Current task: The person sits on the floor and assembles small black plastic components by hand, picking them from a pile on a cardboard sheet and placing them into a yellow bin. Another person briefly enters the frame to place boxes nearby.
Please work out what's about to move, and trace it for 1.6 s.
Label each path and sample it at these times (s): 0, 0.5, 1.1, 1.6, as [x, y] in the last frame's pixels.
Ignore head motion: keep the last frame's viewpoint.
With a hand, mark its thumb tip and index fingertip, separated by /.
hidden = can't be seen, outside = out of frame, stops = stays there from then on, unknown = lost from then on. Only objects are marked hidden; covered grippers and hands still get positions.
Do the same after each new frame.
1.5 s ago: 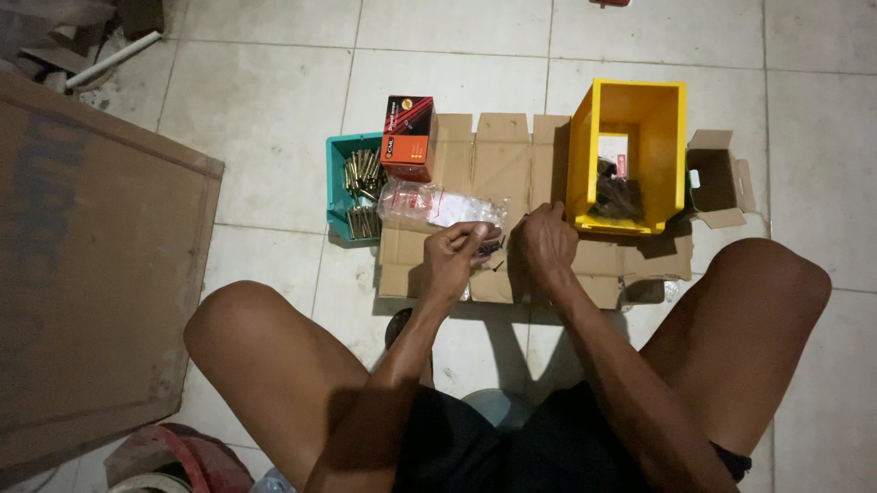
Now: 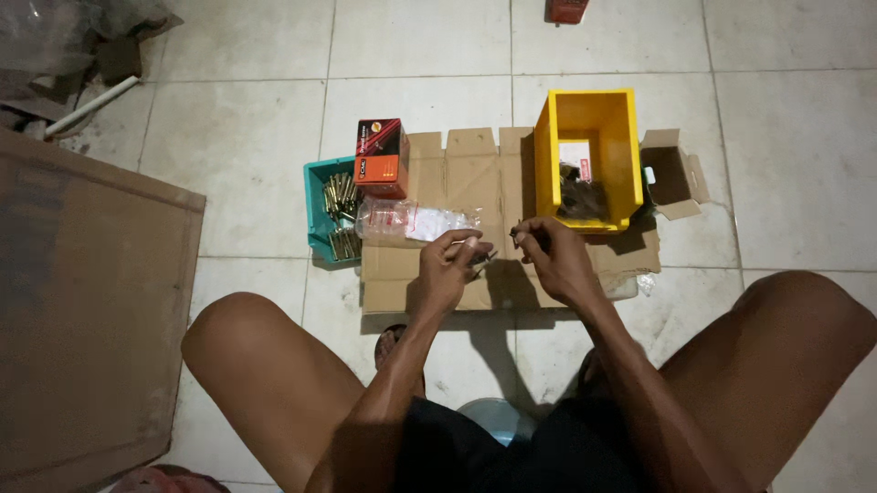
left hand: [475, 241]/[482, 234] [492, 242]/[492, 237] stops

